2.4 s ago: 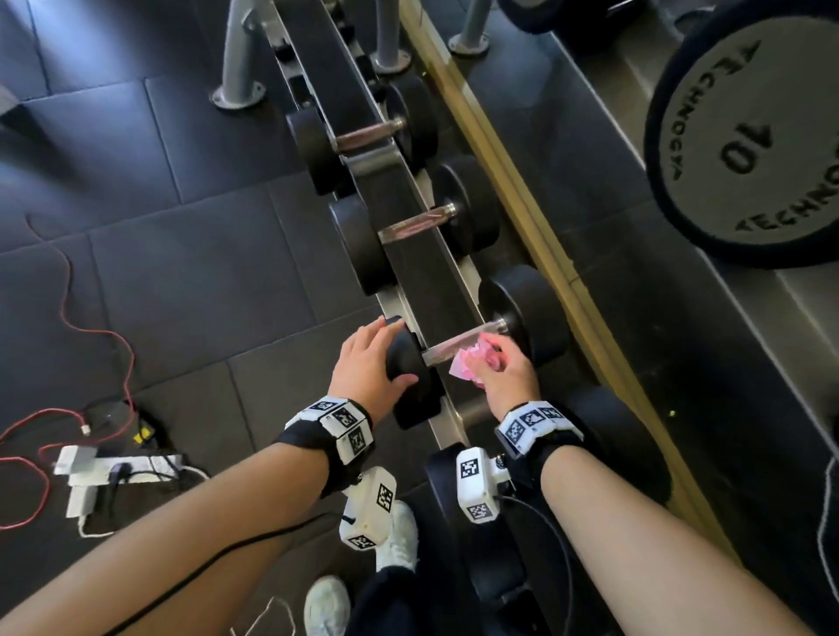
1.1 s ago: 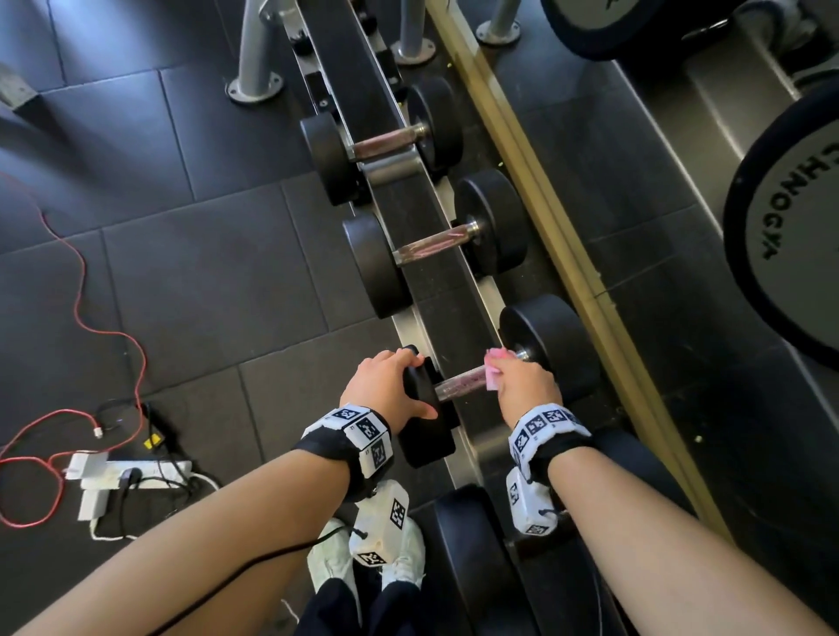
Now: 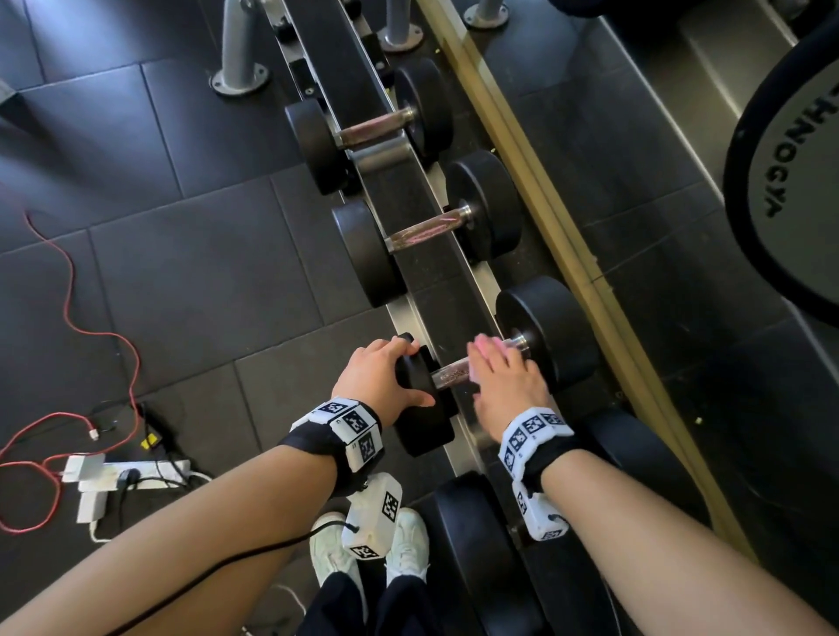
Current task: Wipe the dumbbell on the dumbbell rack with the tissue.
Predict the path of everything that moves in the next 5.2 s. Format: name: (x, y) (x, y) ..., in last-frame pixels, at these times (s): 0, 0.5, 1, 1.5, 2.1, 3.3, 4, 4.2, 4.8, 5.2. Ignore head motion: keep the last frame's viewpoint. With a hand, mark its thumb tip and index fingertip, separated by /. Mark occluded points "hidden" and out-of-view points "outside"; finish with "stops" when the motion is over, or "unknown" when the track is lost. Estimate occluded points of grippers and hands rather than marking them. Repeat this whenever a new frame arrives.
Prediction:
pink tissue: (486, 351) (447, 379) (439, 365) (453, 353) (498, 360) (491, 374) (455, 393) (461, 388) (459, 360) (473, 353)
right hand: (477, 395)/(472, 339) (449, 415)/(445, 351) (454, 410)/(435, 356) (453, 383)/(448, 349) (479, 374)/(512, 356) (483, 365)/(487, 366) (450, 393)/(449, 389) (456, 399)/(455, 382) (460, 353)/(449, 364) (482, 362)/(465, 363)

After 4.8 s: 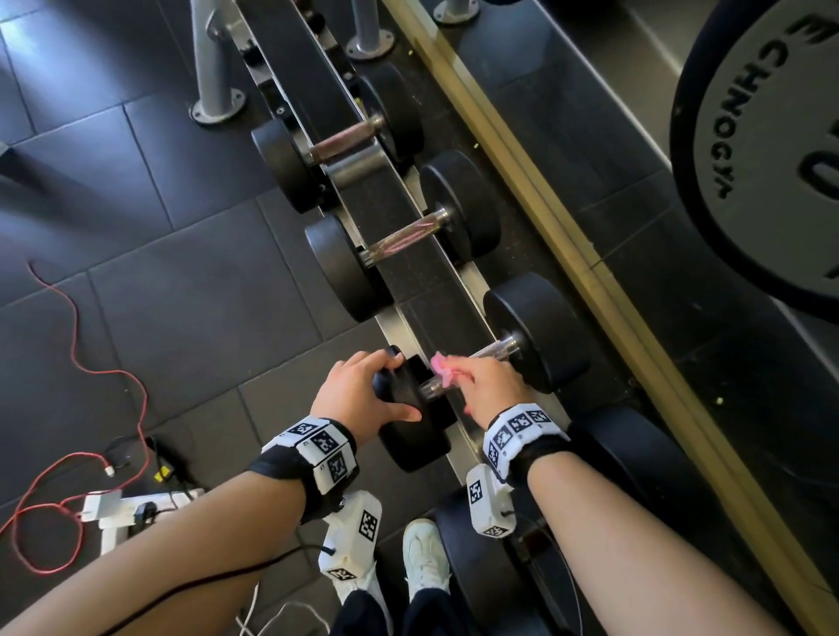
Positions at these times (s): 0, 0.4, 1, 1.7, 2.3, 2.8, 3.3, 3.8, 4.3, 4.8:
pink tissue: (446, 370) (462, 360) (453, 368) (426, 383) (450, 364) (427, 286) (421, 231) (411, 223) (386, 230) (383, 227)
left hand: (417, 417)/(397, 362) (418, 417)/(397, 361) (417, 415)/(397, 361) (418, 416)/(397, 359) (415, 418)/(401, 361) (355, 304)/(361, 280) (350, 262)/(327, 210) stops
right hand: (445, 362)/(436, 374) (471, 368)/(455, 371) (453, 365)/(446, 374) (435, 389)/(426, 404) (451, 360)/(440, 375) (421, 275)/(411, 281) (428, 224)/(416, 232) (412, 216)/(416, 220) (392, 229)/(388, 241) (372, 240)/(382, 253)

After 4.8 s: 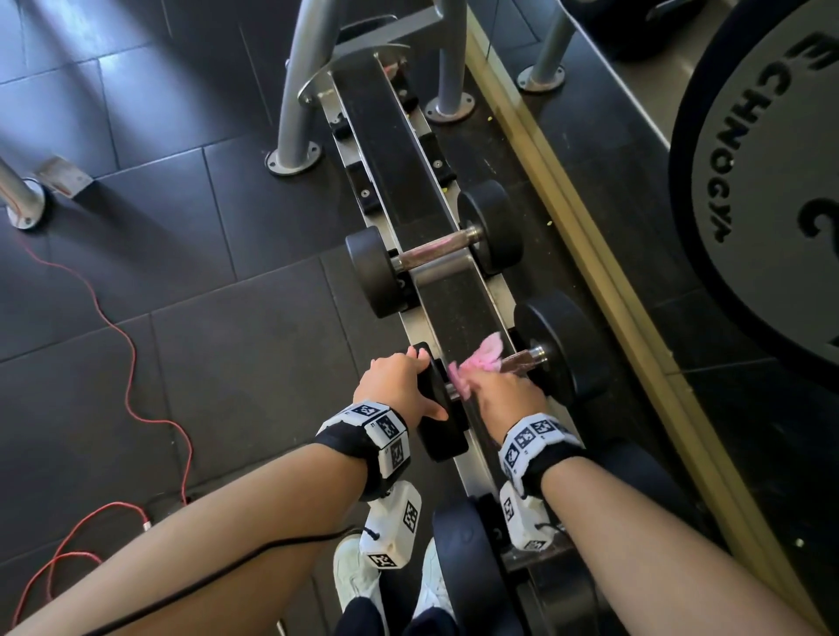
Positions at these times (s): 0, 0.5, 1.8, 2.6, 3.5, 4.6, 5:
pink tissue: (476, 365) (493, 364) (478, 374) (521, 402) (511, 374) (486, 386) (490, 369)
right hand: (465, 382)/(470, 389) (498, 394)/(482, 358) (490, 424)/(477, 370) (520, 411)/(525, 411) (518, 375)/(521, 364) (475, 390)/(480, 384) (494, 366)/(487, 356)

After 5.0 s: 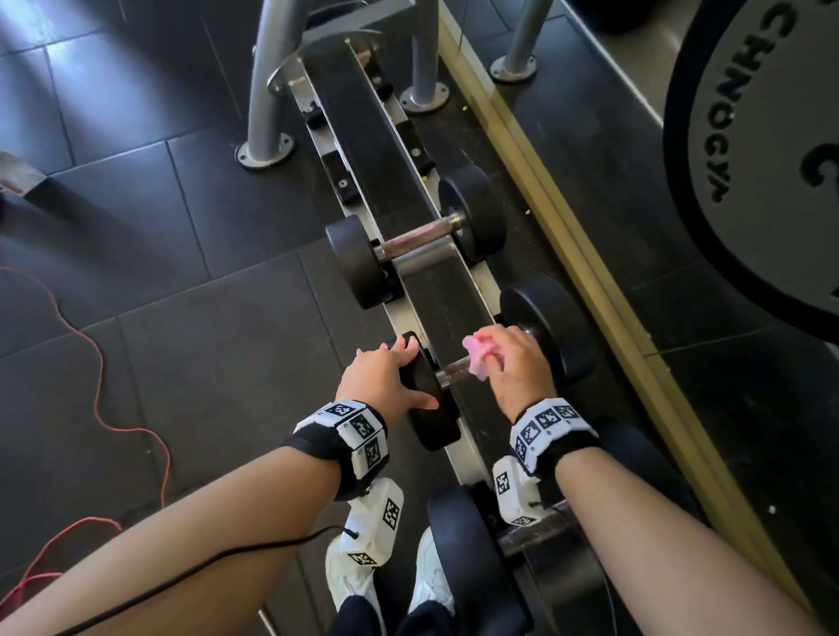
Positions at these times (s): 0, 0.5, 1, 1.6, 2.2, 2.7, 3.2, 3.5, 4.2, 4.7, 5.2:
pink tissue: (480, 354) (475, 351) (486, 343) (465, 361) (454, 361) (471, 360) (437, 288) (433, 211) (391, 234) stops
left hand: (436, 401)/(413, 333) (436, 399)/(413, 333) (435, 401)/(413, 334) (437, 400)/(413, 333) (435, 402)/(412, 336) (433, 404)/(411, 337) (390, 298)/(394, 268) (369, 249)/(362, 198) (369, 256)/(355, 211) stops
right hand: (484, 351)/(476, 342) (474, 376)/(455, 342) (490, 365)/(479, 335) (474, 362)/(453, 353) (460, 374)/(431, 367) (480, 368)/(454, 361) (425, 281)/(421, 279) (425, 231)/(424, 203) (396, 264)/(378, 227) (412, 268)/(382, 222) (414, 269)/(391, 220)

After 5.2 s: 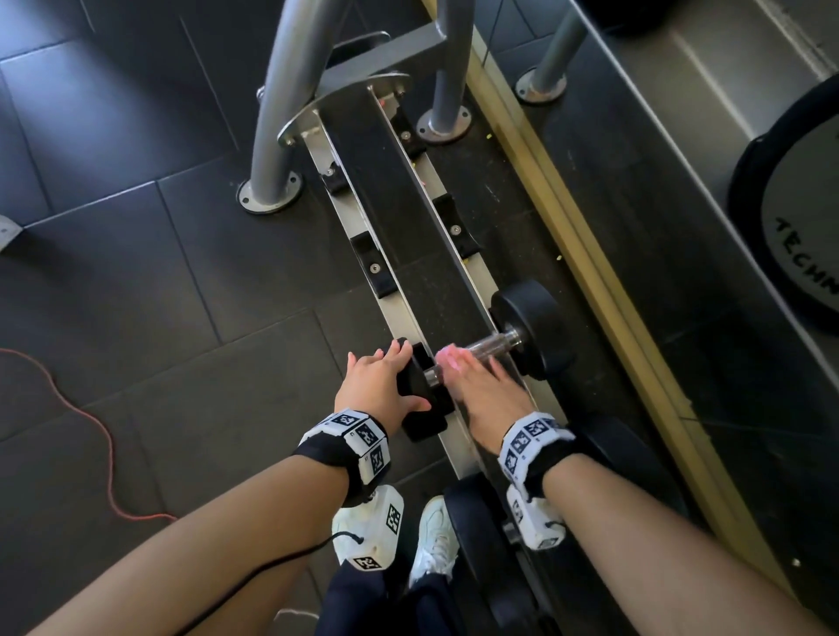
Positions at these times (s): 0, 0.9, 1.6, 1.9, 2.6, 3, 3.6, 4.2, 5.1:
pink tissue: (448, 357) (494, 384) (476, 372) (500, 381) (502, 367) (487, 374) (465, 357) (451, 360) (468, 352)
right hand: (474, 404)/(445, 346) (502, 393)/(512, 374) (471, 368)/(477, 366) (487, 378)/(493, 374) (505, 364)/(500, 362) (484, 374)/(485, 371) (457, 352)/(453, 357) (459, 360)/(438, 356) (471, 380)/(450, 352)

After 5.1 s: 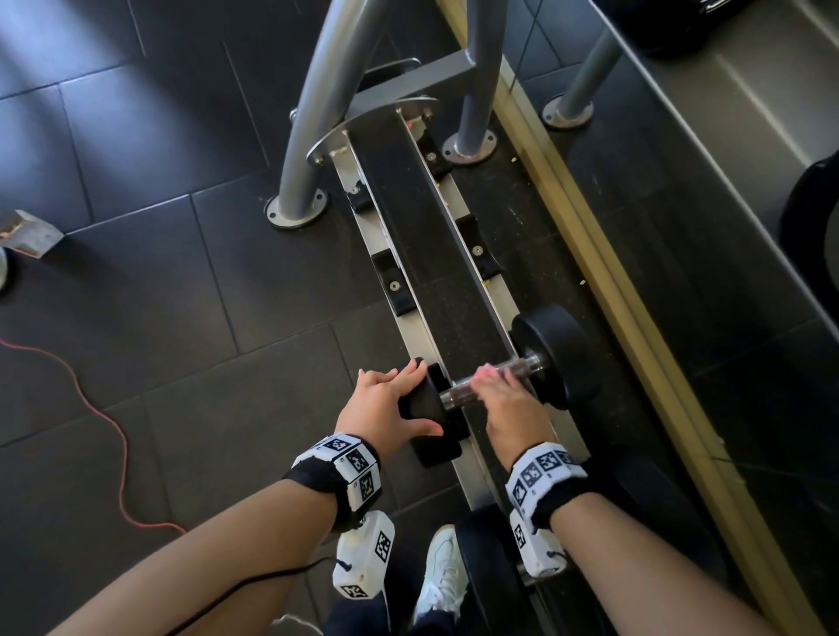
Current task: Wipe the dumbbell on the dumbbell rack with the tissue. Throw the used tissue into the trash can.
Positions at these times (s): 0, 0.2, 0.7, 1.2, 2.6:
pink tissue: (486, 375) (484, 370) (478, 395) (646, 602) hidden
left hand: (440, 428)/(422, 358) (441, 428)/(422, 357) (440, 427)/(424, 356) (518, 535)/(523, 482) unknown
right hand: (489, 405)/(468, 374) (492, 398)/(470, 368) (485, 419)/(467, 401) (631, 592)/(633, 572) unknown

